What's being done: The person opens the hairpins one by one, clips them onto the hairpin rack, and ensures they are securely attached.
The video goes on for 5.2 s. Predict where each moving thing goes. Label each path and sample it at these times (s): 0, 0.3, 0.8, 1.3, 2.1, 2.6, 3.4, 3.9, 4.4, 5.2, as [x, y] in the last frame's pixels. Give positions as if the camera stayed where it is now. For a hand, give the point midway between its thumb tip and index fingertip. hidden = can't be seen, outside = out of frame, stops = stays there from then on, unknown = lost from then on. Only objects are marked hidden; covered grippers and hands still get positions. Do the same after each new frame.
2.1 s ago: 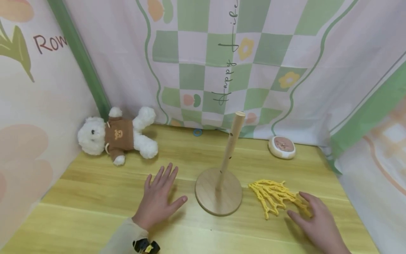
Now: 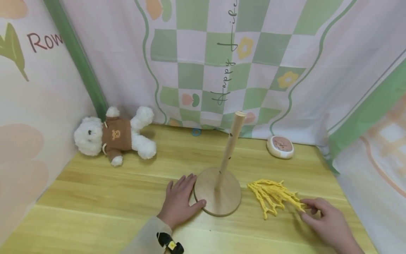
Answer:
yellow branch-shaped hairpin: [285, 196] [277, 197] [264, 196] [251, 196] [238, 196] [236, 193] [235, 192] [233, 191] [231, 190] [227, 189]
right hand: [307, 208] [298, 208] [285, 207] [272, 206] [259, 205] [255, 203] [254, 201] [252, 199] [249, 198] [246, 197]

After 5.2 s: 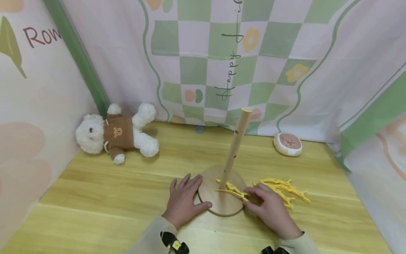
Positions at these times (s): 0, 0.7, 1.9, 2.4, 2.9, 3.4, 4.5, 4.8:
right hand: [251, 197] [251, 197] [243, 193] [244, 193] [243, 194] [247, 193] [265, 202] [270, 206]

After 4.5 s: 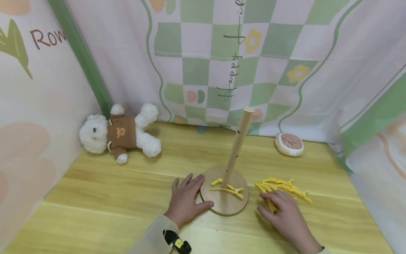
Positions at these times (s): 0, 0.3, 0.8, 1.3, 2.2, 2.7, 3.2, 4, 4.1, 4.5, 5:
yellow branch-shaped hairpin: [266, 198] [266, 198] [266, 198] [266, 203] [274, 214] [270, 209] [257, 199] [248, 192] [246, 192] [243, 190] [241, 189]
right hand: [266, 202] [272, 206] [278, 211] [280, 218] [294, 227] [292, 220] [280, 212] [267, 204] [266, 204] [263, 201] [260, 198]

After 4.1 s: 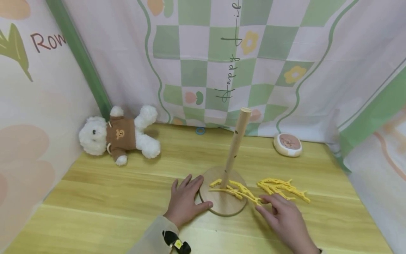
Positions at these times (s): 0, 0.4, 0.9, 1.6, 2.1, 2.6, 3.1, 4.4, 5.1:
yellow branch-shaped hairpin: [245, 192] [242, 190] [240, 190] [237, 188] [233, 186] [233, 186] [230, 185] stops
right hand: [265, 204] [261, 200] [259, 198] [257, 196] [254, 195] [253, 195] [251, 193] [247, 192] [246, 189]

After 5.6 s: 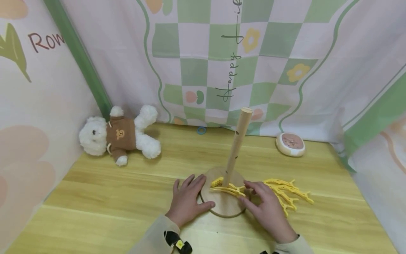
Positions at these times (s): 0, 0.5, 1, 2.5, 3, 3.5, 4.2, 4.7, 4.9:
yellow branch-shaped hairpin: hidden hidden hidden [268, 195] [269, 196] [270, 197] [267, 192] [258, 190] [254, 190]
right hand: [250, 191] [257, 197] [262, 198] [284, 208] [286, 209] [290, 208] [287, 204] [278, 204] [275, 203]

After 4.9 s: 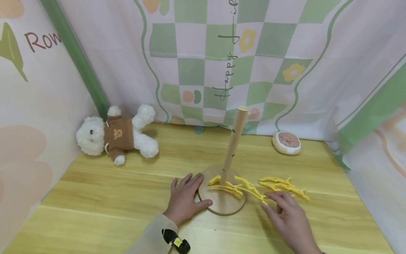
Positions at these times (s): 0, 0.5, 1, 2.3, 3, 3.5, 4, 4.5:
yellow branch-shaped hairpin: [251, 188] [243, 187] [241, 185] [234, 182] [233, 182] [230, 181] stops
right hand: [271, 201] [263, 198] [261, 195] [254, 189] [253, 189] [251, 187] [247, 186] [246, 186]

